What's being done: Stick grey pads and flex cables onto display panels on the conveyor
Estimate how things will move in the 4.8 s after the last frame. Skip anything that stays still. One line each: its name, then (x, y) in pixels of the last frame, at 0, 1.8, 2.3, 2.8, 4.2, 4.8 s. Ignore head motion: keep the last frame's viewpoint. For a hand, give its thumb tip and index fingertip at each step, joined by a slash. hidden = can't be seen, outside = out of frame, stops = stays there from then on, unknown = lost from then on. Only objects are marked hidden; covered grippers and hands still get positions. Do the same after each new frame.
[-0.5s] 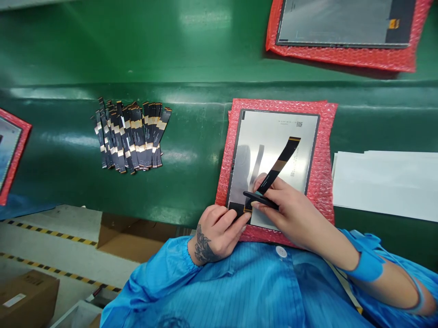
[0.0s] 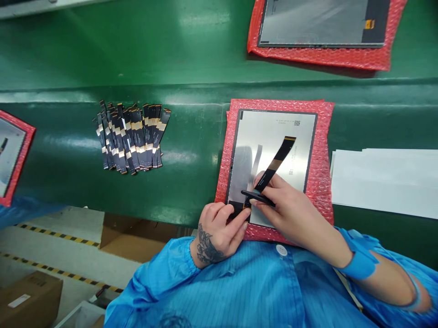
display panel on red bubble wrap: (274, 169) (212, 65) (72, 25) stops
display panel on red bubble wrap: (323, 26) hidden hidden (346, 155) (300, 185) (300, 185)
black flex cable: (274, 167) (205, 51) (68, 14) stops
black tweezers: (258, 197) hidden hidden hidden outside outside
left hand: (243, 221)/(248, 210) (168, 13)/outside outside (311, 172)/(302, 160) unknown

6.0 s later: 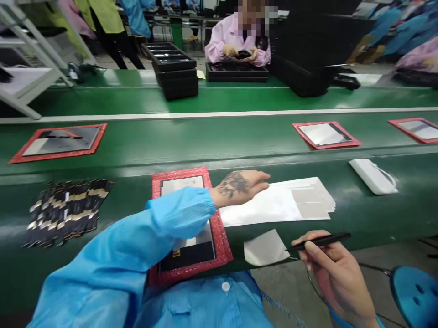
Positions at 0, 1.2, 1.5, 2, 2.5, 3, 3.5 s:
black tweezers: (322, 241) (240, 253) (239, 255) stops
grey adhesive pad: (267, 248) (200, 251) stops
left hand: (266, 192)/(269, 184) (180, 252)/(184, 228) (182, 250)/(183, 231) (182, 250)/(183, 232) (180, 252)/(184, 234) (180, 250)/(186, 237) (178, 255)/(188, 235)
right hand: (301, 238)/(302, 241) (224, 252)/(228, 251) stops

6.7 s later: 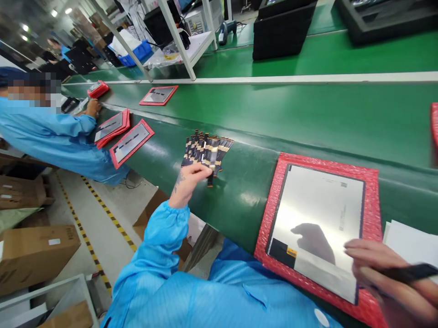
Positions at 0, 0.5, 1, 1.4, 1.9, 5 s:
display panel on red bubble wrap: (435, 132) (435, 132) (435, 132) (435, 132) (435, 132) outside
black flex cable: (212, 167) (344, 213) (338, 214) (328, 211) (326, 211) (257, 88)
black tweezers: hidden (337, 247) (320, 248) (309, 250) (307, 251) outside
left hand: (213, 171)/(210, 175) (311, 240)/(307, 245) (288, 259)/(292, 252) (286, 256)/(292, 257) (285, 257)/(290, 256) (246, 56)/(240, 64)

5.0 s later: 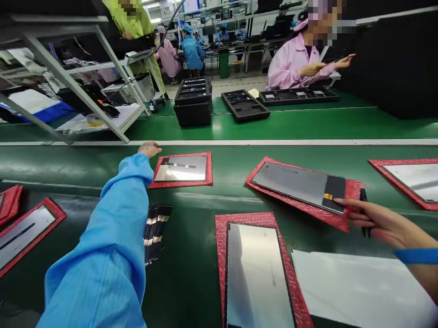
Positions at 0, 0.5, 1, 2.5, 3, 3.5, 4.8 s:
display panel on red bubble wrap: (301, 187) (268, 265) (254, 277) stops
black tweezers: (364, 210) outside outside outside outside (397, 276) outside
grey adhesive pad: hidden hidden hidden hidden hidden (335, 271) (338, 284)
white backing sheets: (363, 287) (363, 287) (363, 287) (407, 294) (397, 290) stops
left hand: (167, 139)/(165, 142) (267, 307)/(257, 275) (241, 290)/(229, 282) (339, 258)/(348, 259) (359, 319)/(353, 281) (356, 326)/(354, 285) outside/(339, 312)
right hand: (329, 180)/(349, 195) outside outside outside outside/(403, 283) (376, 269)/(377, 270) outside

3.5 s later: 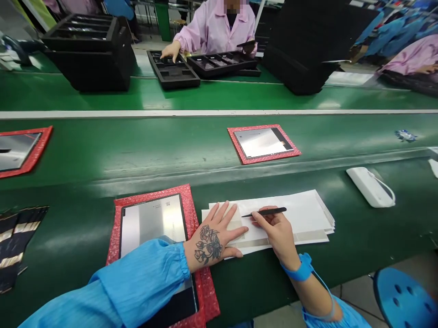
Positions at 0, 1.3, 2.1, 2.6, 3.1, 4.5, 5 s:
black tweezers: (266, 212) (270, 265) (216, 300) (216, 284) (220, 300) (225, 303) (225, 303)
grey adhesive pad: (236, 221) (192, 242) (175, 286) (178, 276) (177, 296) (181, 294) (181, 294)
left hand: (242, 258)/(246, 227) (211, 287)/(219, 258) outside/(129, 294) (122, 327)/(144, 297) (139, 320)/(140, 291) (149, 318)/(152, 297) (150, 318)/(154, 297)
right hand: (253, 212)/(258, 211) (230, 271)/(252, 238) (190, 309)/(214, 281) (194, 291)/(215, 271) (201, 302)/(213, 291) (206, 304)/(214, 295) (205, 303)/(214, 294)

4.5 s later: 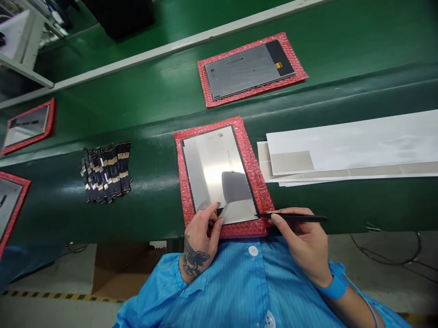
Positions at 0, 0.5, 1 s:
left hand: (219, 218)/(218, 206) (219, 218)/(220, 206) (245, 247)/(254, 236)

